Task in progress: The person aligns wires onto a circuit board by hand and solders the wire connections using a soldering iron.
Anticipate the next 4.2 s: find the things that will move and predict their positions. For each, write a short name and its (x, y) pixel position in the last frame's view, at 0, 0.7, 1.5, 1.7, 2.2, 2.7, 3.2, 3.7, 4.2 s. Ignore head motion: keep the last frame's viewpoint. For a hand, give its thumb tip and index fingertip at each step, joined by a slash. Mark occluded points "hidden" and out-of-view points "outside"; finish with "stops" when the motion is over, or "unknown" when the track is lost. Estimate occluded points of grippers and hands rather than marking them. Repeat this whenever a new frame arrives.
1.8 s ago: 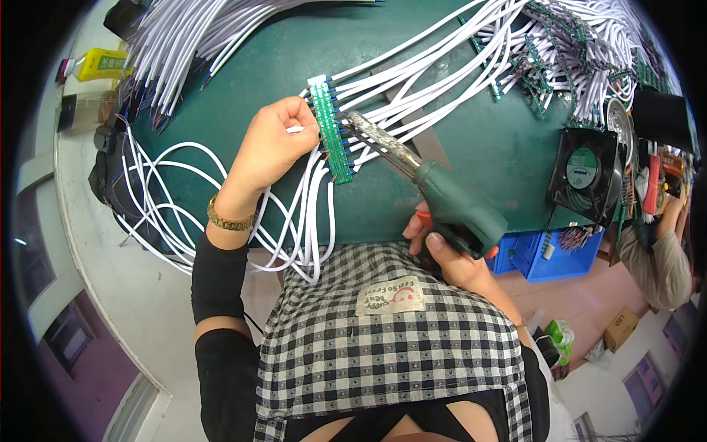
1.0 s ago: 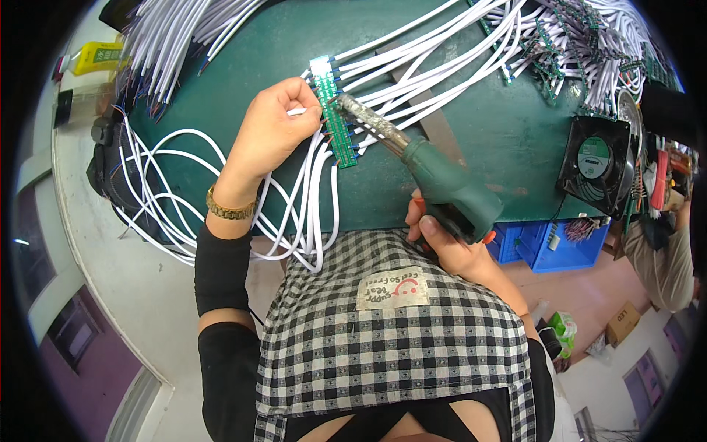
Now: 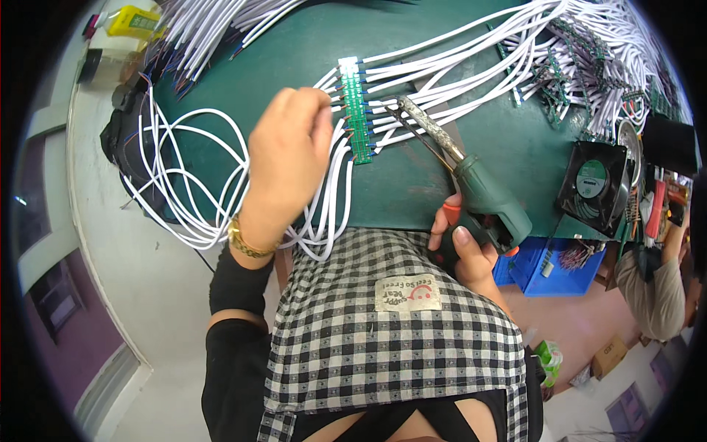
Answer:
green soldering gun: (477, 186) (459, 185) (454, 185) (441, 187) (434, 187) (469, 191) (487, 186) (479, 187) (466, 191)
white cable: (337, 118) (322, 112) (325, 111) (324, 111) (324, 113) (324, 112) (325, 116) hidden hidden
left hand: (326, 112)/(321, 102) (342, 114)/(339, 116) (346, 117)/(346, 119) (345, 118)/(344, 120) (343, 118)/(343, 120) (343, 116)/(340, 121) (329, 120)/(327, 116) (329, 134)/(323, 121) (340, 130)/(340, 125)
right hand: (454, 231)/(449, 196) (438, 236)/(434, 202) (435, 229)/(431, 204) (422, 233)/(424, 208) (417, 233)/(416, 218) (442, 237)/(439, 201) (460, 236)/(456, 196) (458, 240)/(452, 198) (445, 242)/(439, 201)

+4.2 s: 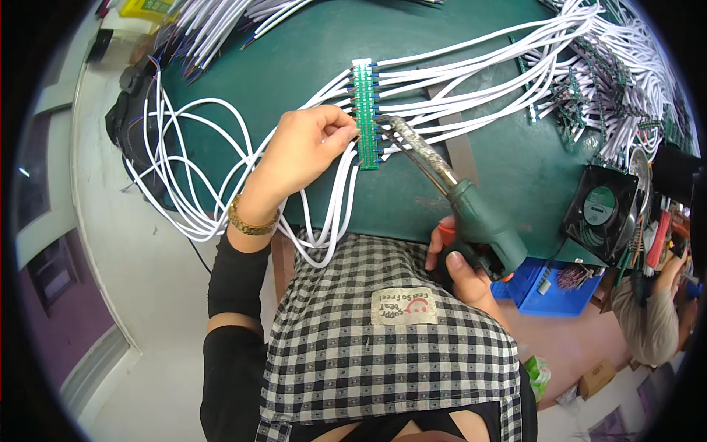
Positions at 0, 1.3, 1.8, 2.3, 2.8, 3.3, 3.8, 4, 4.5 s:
green soldering gun: (473, 209) (473, 222) (472, 221) (495, 208) (506, 213) (514, 212) (481, 207) (471, 203) (461, 198)
white cable: (335, 130) (346, 134) (359, 125) (367, 122) (367, 122) (353, 115) (336, 123) stops
left hand: (350, 133)/(350, 128) (350, 137)/(353, 134) (347, 138)/(359, 134) (371, 133)/(366, 122) (363, 124)/(357, 119) (354, 118)/(354, 115) (352, 125)/(351, 127) (354, 124)/(351, 131) (351, 123)/(342, 132)
right hand: (447, 259)/(445, 216) (440, 264)/(438, 250) (434, 263)/(434, 242) (458, 253)/(461, 217) (467, 257)/(471, 219) (473, 254)/(479, 216) (446, 252)/(447, 218) (436, 250)/(436, 221) (433, 245)/(431, 225)

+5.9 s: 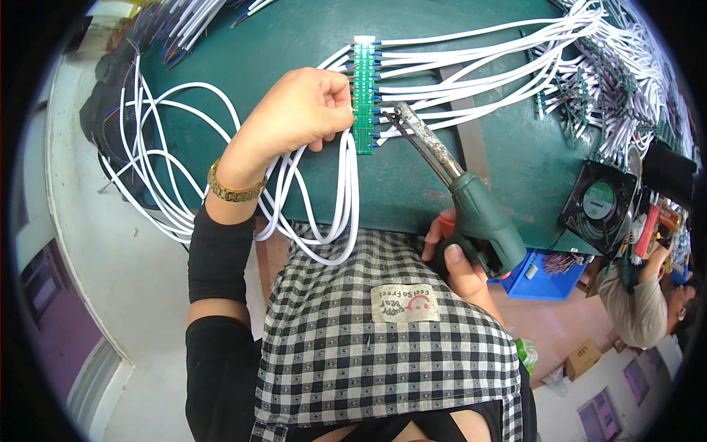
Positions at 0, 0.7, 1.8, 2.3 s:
green soldering gun: (476, 201) (486, 209) (456, 219) (466, 236)
white cable: (342, 162) (342, 162) (342, 162) (346, 123)
left hand: (348, 116)/(337, 121) (350, 135)/(327, 119) (310, 135)/(336, 123) (320, 140)/(359, 125)
right hand: (444, 249)/(441, 211) (456, 261)/(454, 213) (425, 265)/(427, 219) (430, 265)/(433, 236)

